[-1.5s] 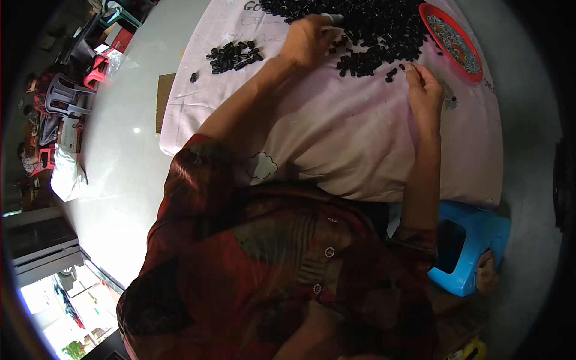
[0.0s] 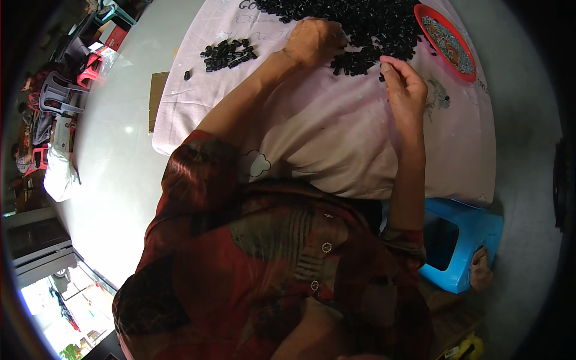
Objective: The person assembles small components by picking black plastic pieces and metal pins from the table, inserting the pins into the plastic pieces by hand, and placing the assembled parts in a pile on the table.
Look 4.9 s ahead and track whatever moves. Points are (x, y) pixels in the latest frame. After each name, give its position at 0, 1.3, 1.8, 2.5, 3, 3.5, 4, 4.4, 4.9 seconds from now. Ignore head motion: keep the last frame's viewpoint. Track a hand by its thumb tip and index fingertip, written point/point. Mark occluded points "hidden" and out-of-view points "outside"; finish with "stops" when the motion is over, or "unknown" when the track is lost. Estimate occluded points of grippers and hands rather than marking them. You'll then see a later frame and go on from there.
black plastic housing: hidden hidden (349, 70) (349, 82) (348, 90) (347, 97) hidden hidden hidden
left hand: (343, 44)/(339, 40) (347, 65)/(345, 65) (346, 61)/(345, 68) (347, 74)/(346, 83) (347, 86)/(340, 97) (345, 96)/(347, 103) (251, 45)/(250, 44) (275, 41)/(279, 34) (337, 64)/(334, 60)
right hand: (385, 64)/(383, 58) (349, 80)/(347, 60) (348, 81)/(351, 66) (345, 86)/(351, 68) (341, 94)/(354, 89) (340, 102)/(346, 99) (421, 82)/(429, 81) (431, 93)/(434, 90) (433, 87)/(436, 82)

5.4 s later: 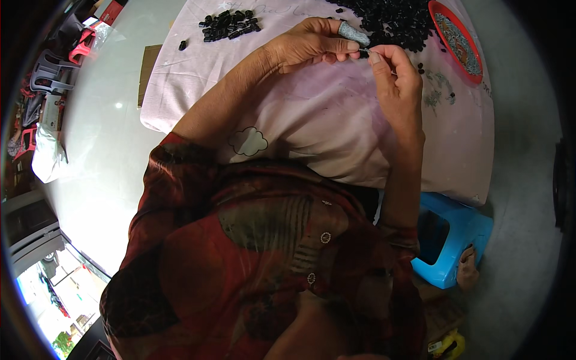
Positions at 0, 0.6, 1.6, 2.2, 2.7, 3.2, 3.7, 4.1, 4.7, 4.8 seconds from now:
small black plastic insert: (363, 49) (357, 49) (368, 57) (364, 60) (356, 63) (388, 48) (392, 53) (393, 51) (367, 46) (371, 46)
thin metal pin: hidden (417, 85) (376, 57) (370, 59) hidden hidden hidden hidden hidden hidden
left hand: (355, 46)/(359, 47) (352, 48)/(354, 48) (360, 56)/(366, 52) (356, 60)/(360, 55) (350, 56)/(351, 53) (346, 13)/(348, 4) (343, 17)/(342, 8) (346, 19)/(345, 15) (355, 29)/(358, 36) (357, 31)/(360, 37)
right hand: (376, 56)/(376, 53) (421, 85)/(424, 84) (382, 60)/(383, 50) (374, 62)/(376, 53) (364, 65)/(362, 55) (394, 53)/(390, 45) (391, 52)/(392, 48) (394, 52)/(395, 48) (371, 51)/(375, 45) (374, 51)/(377, 44)

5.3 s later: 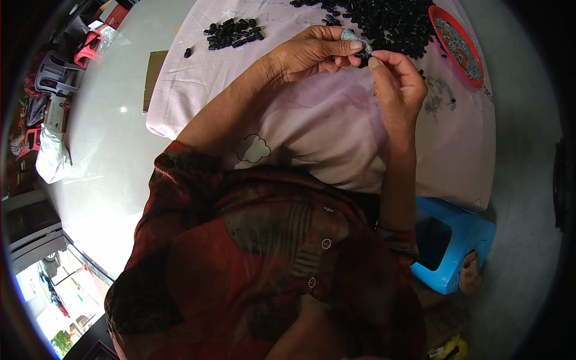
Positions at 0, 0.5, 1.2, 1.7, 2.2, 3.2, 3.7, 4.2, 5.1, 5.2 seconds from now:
small black plastic insert: (370, 56) (359, 61) hidden hidden hidden hidden hidden hidden hidden hidden
black plastic housing: (362, 53) (355, 60) (361, 76) (347, 92) hidden hidden hidden hidden hidden hidden
small black plastic insert: hidden hidden hidden hidden hidden hidden hidden (363, 37) (378, 53) (379, 58)
left hand: (358, 46)/(356, 50) (357, 49)/(356, 51) (364, 67)/(356, 78) (349, 85)/(338, 96) (349, 85)/(341, 95) (338, 31)/(338, 24) (343, 25)/(341, 26) (360, 32)/(361, 37) (369, 48)/(376, 50) (371, 53)/(379, 55)
right hand: (375, 59)/(376, 53) (365, 66)/(363, 57) (359, 73)/(366, 60) (341, 92)/(350, 89) (343, 89)/(345, 84) (434, 91)/(439, 88) (441, 90)/(442, 86) (444, 89)/(446, 84) (388, 60)/(391, 47) (387, 59)/(391, 48)

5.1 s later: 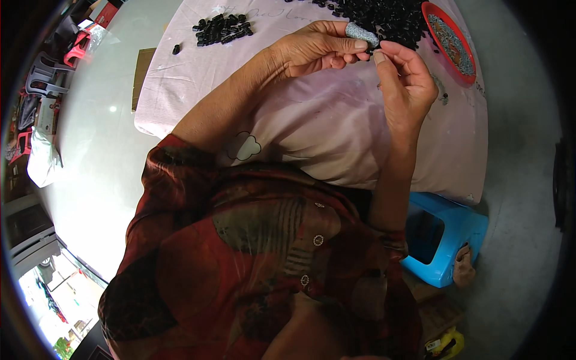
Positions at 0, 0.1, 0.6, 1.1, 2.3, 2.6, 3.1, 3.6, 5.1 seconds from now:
left hand: (361, 42)/(368, 45) (363, 48)/(371, 49) (359, 45)/(365, 48) (357, 46)/(365, 50) (359, 42)/(366, 47) (360, 46)/(365, 45) (364, 48)/(369, 45) (364, 45)/(371, 44) (348, 32)/(351, 38)
right hand: (380, 55)/(383, 41) (380, 54)/(384, 42) (374, 57)/(377, 49) (378, 54)/(381, 50) (382, 53)/(382, 48) (381, 55)/(382, 49) (381, 57)/(385, 52) (384, 57)/(388, 54) (379, 49)/(379, 45)

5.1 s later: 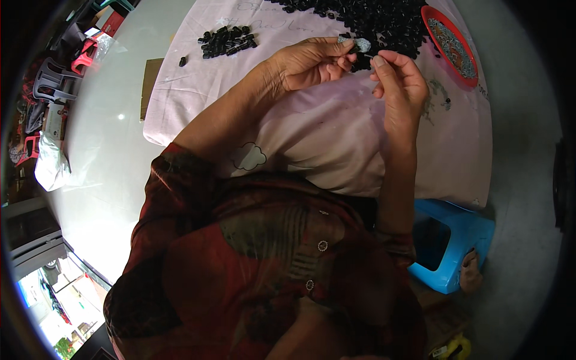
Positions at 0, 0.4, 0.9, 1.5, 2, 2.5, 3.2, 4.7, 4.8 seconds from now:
small black plastic insert: (372, 57) (370, 59) (367, 60) (364, 60) (357, 64) hidden hidden hidden hidden
black plastic housing: (354, 49) (354, 58) (355, 56) (356, 54) (356, 62) (359, 74) (333, 80) hidden hidden
left hand: (349, 42)/(352, 48) (349, 51)/(353, 54) (359, 58)/(365, 61) (351, 45)/(354, 52) (355, 56)/(352, 62) (357, 65)/(349, 76) (333, 74)/(322, 83) (323, 43)/(321, 38) (330, 33)/(331, 25)
right hand: (380, 58)/(380, 54) (375, 61)/(378, 55) (373, 57)/(379, 53) (366, 65)/(371, 59) (357, 69)/(363, 65) (353, 77)/(357, 61) (322, 84)/(342, 77) (393, 47)/(386, 38) (402, 58)/(397, 51)

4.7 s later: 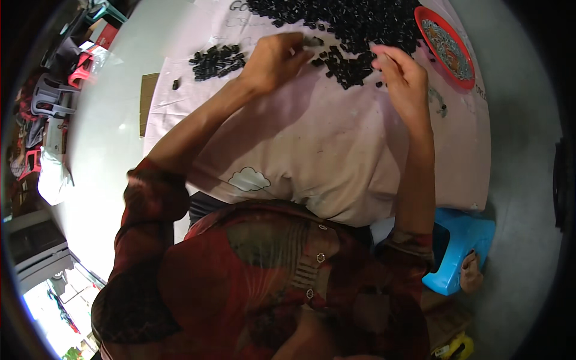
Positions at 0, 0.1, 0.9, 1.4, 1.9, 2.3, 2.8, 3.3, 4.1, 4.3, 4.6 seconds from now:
small black plastic insert: hidden hidden hidden hidden hidden hidden (337, 52) (316, 47) (324, 56) stops
thin metal pin: hidden hidden hidden hidden hidden hidden (397, 83) (328, 53) (327, 63) stops
left hand: (314, 57)/(312, 51) (320, 45)/(321, 36) (345, 91)/(349, 65) (359, 85)/(364, 65) (359, 78)/(357, 69) (342, 62)/(345, 52) (336, 48)/(336, 55) (309, 42)/(313, 48) (315, 54)/(318, 60) (315, 56)/(319, 62) (316, 58)/(320, 63)
right hand: (386, 58)/(378, 48) (396, 68)/(390, 60) (420, 91)/(422, 88) (416, 101)/(419, 95) (413, 110)/(414, 104) (426, 105)/(428, 102) (403, 89)/(404, 86) (335, 57)/(335, 57) (332, 65)/(336, 65) stops

